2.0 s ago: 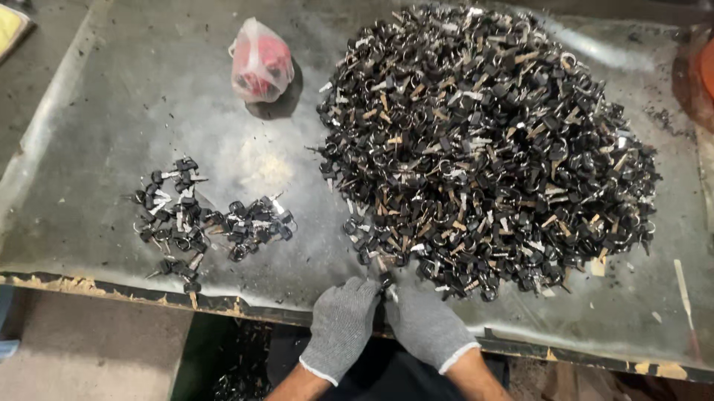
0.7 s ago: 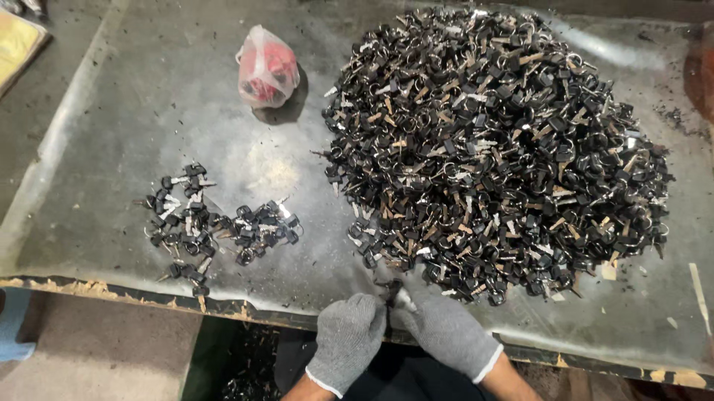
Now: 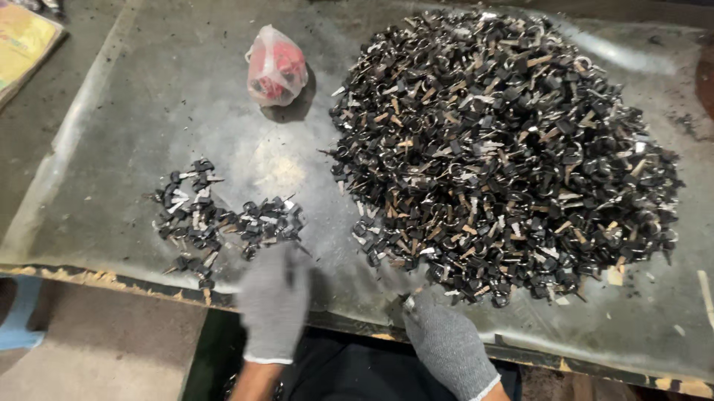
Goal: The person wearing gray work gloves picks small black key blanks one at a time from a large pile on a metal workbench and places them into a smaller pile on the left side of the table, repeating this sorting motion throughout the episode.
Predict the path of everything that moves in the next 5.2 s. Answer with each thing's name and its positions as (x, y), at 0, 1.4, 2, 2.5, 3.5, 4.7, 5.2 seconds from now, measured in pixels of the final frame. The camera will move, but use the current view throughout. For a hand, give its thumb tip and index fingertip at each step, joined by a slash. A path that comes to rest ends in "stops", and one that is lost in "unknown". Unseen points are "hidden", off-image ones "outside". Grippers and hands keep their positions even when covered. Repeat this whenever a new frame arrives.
black-headed keys on a ring: hidden (386, 283) (391, 284) (399, 284) (395, 295) (395, 279) (395, 280)
left hand: (313, 259)/(301, 253) (383, 305)/(379, 295) (384, 303)/(381, 295) (382, 301)/(385, 291) (383, 308)/(377, 305) (382, 300)/(383, 282) (380, 302)/(381, 286)
right hand: (404, 317)/(418, 291) (394, 322)/(401, 278) (402, 312)/(405, 281) (405, 309)/(421, 278) (411, 321)/(420, 296) (409, 317)/(425, 303) (419, 314)/(420, 286)

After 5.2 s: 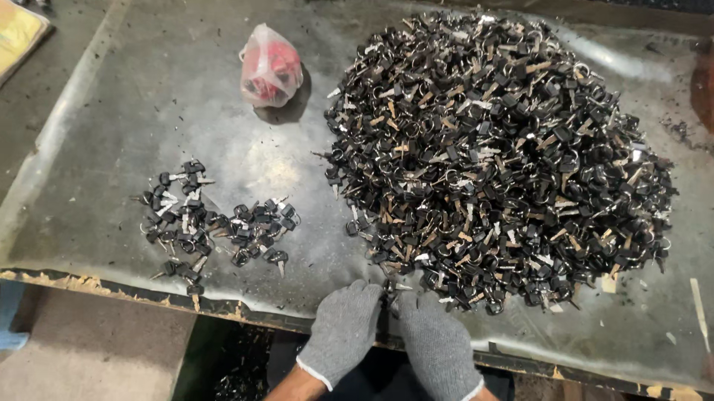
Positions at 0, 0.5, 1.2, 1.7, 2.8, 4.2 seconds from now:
right hand: (413, 321)/(414, 292) (399, 324)/(409, 292) (412, 315)/(414, 295) (409, 321)/(411, 308) (399, 321)/(413, 291) (398, 326)/(407, 297)

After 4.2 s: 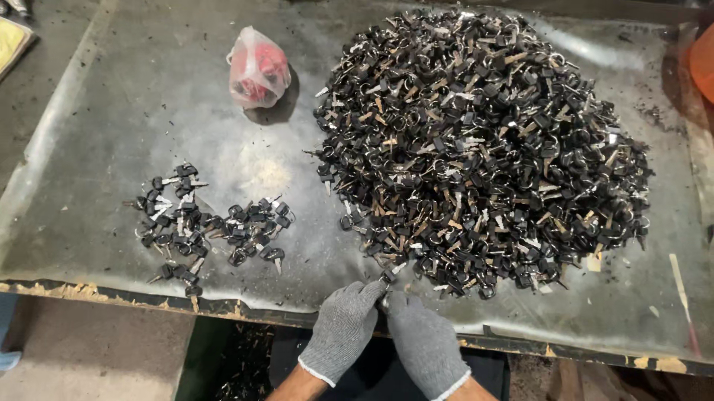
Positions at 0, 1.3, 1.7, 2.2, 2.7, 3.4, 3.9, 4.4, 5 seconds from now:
black-headed keys on a ring: (387, 280) (383, 287) (385, 285) (389, 284) (385, 285) (273, 248) stops
black-headed keys on a ring: hidden hidden hidden hidden hidden (371, 249) (375, 278) stops
small metal hand cutter: (385, 302) (394, 293) (391, 298) (384, 301) (393, 298) (400, 300) (391, 302) (383, 293) (383, 288)
left hand: (368, 308)/(378, 284) (371, 304)/(367, 305) (373, 305)/(369, 302) (374, 309)/(367, 309) (372, 300)/(362, 301) (371, 276)/(363, 257) (372, 297)/(371, 286) stops
right hand: (396, 314)/(404, 285) (389, 307)/(404, 282) (388, 306)/(395, 287) (390, 313)/(399, 306) (397, 309)/(404, 278) (399, 317)/(411, 294) (389, 317)/(394, 280) (391, 306)/(393, 287) (383, 292)/(396, 256)

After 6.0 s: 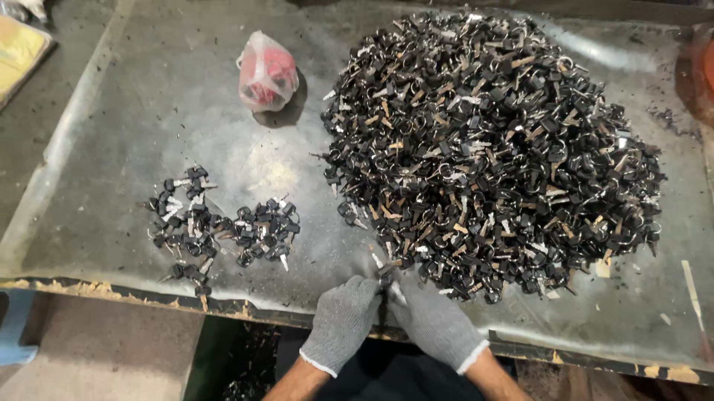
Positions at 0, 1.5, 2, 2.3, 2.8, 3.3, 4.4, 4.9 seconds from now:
left hand: (375, 298)/(375, 289) (382, 300)/(379, 288) (379, 302)/(383, 293) (382, 295)/(381, 289) (383, 296)/(380, 270) (380, 299)/(381, 280) (378, 296)/(373, 256) (377, 297)/(385, 279)
right hand: (395, 306)/(401, 270) (401, 316)/(409, 293) (407, 307)/(410, 298) (417, 308)/(413, 281) (406, 302)/(412, 272) (400, 300)/(403, 269) (394, 310)/(399, 262) (407, 308)/(412, 278)

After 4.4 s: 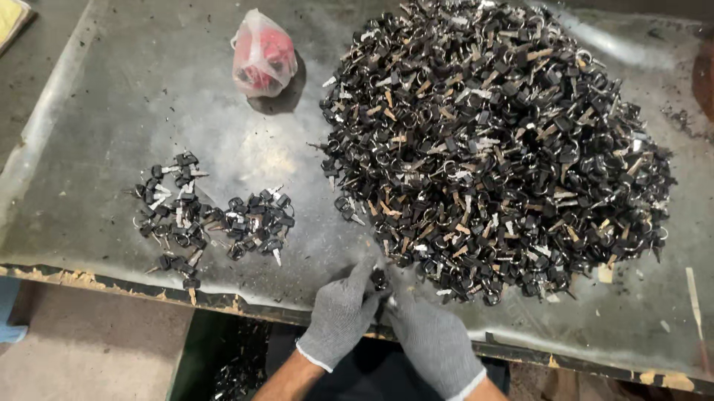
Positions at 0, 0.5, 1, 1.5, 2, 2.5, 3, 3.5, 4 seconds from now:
black-headed keys on a ring: (379, 280) (384, 273) (387, 278) (391, 286) (391, 285) (256, 253) stops
black-headed keys on a ring: (345, 206) (345, 206) (345, 206) (345, 206) (345, 206) (345, 206) (406, 294) (388, 276) (390, 272)
left hand: (374, 296)/(371, 255) (373, 297)/(382, 280) (376, 300)/(375, 289) (378, 304)/(373, 304) (380, 303)/(374, 298) (333, 237)/(321, 243) (390, 289)/(394, 281) (376, 299)/(382, 283) (374, 298)/(381, 284)
right hand: (391, 311)/(397, 262) (403, 308)/(410, 278) (396, 303)/(406, 273) (393, 313)/(404, 279) (397, 307)/(410, 269) (393, 307)/(408, 279) (398, 327)/(410, 309) (393, 309)/(402, 279) (403, 303)/(414, 268)

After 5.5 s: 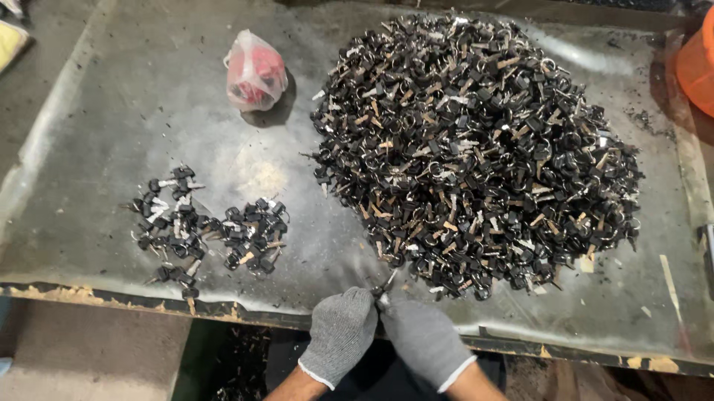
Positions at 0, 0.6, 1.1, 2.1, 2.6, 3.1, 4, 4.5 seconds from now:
black-headed keys on a ring: (382, 290) (390, 288) (385, 287) (376, 283) (379, 282) (378, 279) (367, 277) (379, 269)
small metal hand cutter: (384, 301) (400, 296) (398, 299) (389, 302) (389, 296) (391, 295) (395, 294) (386, 286)
left hand: (372, 308)/(367, 307) (377, 304)/(368, 305) (377, 318)/(367, 310) (369, 299)/(366, 281) stops
right hand: (389, 313)/(398, 293) (398, 316)/(409, 300) (395, 313)/(406, 288) (386, 316)/(393, 283) (384, 307)/(395, 263) (404, 295)/(402, 267) (393, 306)/(404, 270) (390, 296)/(396, 276)

